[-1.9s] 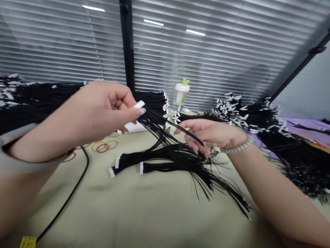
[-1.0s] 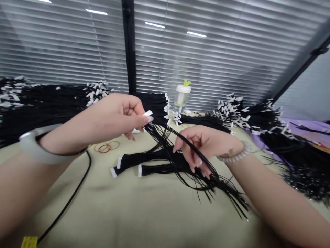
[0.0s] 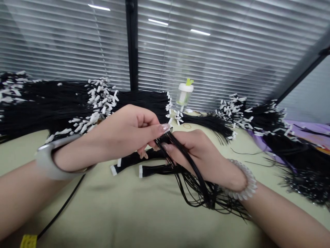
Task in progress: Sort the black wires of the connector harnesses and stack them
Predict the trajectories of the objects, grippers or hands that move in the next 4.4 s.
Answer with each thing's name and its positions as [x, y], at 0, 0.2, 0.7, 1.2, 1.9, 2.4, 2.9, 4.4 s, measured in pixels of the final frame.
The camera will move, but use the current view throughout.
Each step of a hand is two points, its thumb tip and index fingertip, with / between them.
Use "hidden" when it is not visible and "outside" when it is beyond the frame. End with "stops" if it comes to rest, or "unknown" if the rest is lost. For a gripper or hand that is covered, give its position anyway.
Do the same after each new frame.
black wire harness with white connectors: [186, 160] [185, 160] [185, 160] [171, 135] [169, 136] [169, 157] [171, 158] hidden
black wire harness with white connectors: [165, 169] [165, 169] [165, 169] [165, 169] [165, 169] [165, 169] [165, 169] [180, 158]
bunch of black wire harnesses with white connectors: [152, 155] [152, 155] [152, 155] [152, 155] [152, 155] [152, 155] [152, 155] [168, 148]
left hand: [169, 130]/[157, 144] [170, 131]/[157, 144] [166, 129]/[157, 142] [157, 118]/[136, 141] unknown
right hand: [166, 148]/[167, 158] [167, 148]/[168, 157] [168, 148]/[176, 150] [174, 140]/[173, 140] [196, 112]/[184, 123] [189, 147]/[185, 136] [174, 175]/[186, 188] unknown

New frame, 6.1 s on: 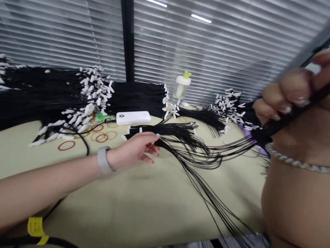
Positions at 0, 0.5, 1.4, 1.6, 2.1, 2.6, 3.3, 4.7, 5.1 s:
black wire harness with white connectors: [199, 158] [179, 177] [182, 190] [181, 188] [175, 192] [173, 193] [179, 191] [174, 200] [174, 201]
left hand: [162, 136]/[161, 141] [161, 142]/[161, 154] [156, 146]/[156, 158] [155, 145]/[155, 156] [156, 147]/[157, 159] [158, 150]/[158, 163] [158, 150]/[158, 163] [160, 155]/[158, 171] [164, 157]/[159, 176]
right hand: [321, 58]/[267, 72] [174, 143]/[171, 141] [179, 143]/[181, 137] [179, 157]/[192, 160] [162, 169]/[159, 180] [162, 171]/[162, 181] [221, 120]/[211, 112] [171, 166]/[173, 170] [169, 168]/[173, 173]

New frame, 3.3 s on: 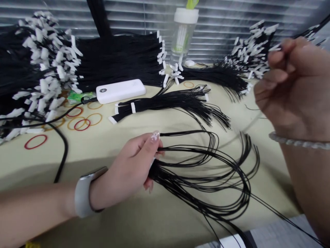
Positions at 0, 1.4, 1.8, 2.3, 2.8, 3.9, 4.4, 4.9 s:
black wire harness with white connectors: [196, 185] [190, 201] [191, 204] [198, 197] [199, 199] [196, 187] [194, 190] [195, 191]
left hand: [158, 134]/[160, 151] [161, 140]/[162, 163] [168, 143]/[164, 170] [166, 139]/[164, 162] [163, 132]/[163, 149] [164, 135]/[165, 153] [164, 135]/[167, 157] [166, 138]/[166, 156]
right hand: [275, 60]/[255, 45] [181, 156]/[185, 160] [179, 162]/[186, 165] [186, 148]/[189, 145] [180, 168]/[208, 176] [209, 113]/[211, 114] [182, 142]/[184, 147] [182, 140]/[185, 148]

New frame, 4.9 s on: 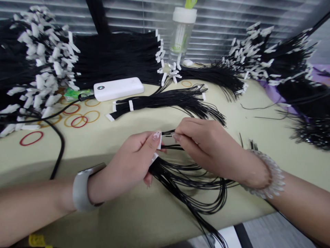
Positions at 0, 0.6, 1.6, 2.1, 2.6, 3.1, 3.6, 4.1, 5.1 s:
black wire harness with white connectors: [191, 185] [190, 185] [193, 183] [191, 190] [188, 174] [189, 178] [186, 180] [185, 180] [187, 192]
left hand: [163, 134]/[163, 152] [166, 137]/[162, 157] [157, 128]/[160, 145] [159, 133]/[157, 152] [159, 132]/[155, 151] [156, 133]/[157, 152] [155, 132]/[158, 151] [156, 131]/[154, 155] [161, 140]/[157, 162]
right hand: [178, 136]/[181, 144] [177, 141]/[178, 147] [177, 161]/[183, 172] [169, 162]/[177, 177] [214, 112]/[209, 111] [190, 129]/[189, 131] [186, 133]/[187, 135] [188, 137]/[182, 138] [176, 149]/[180, 156]

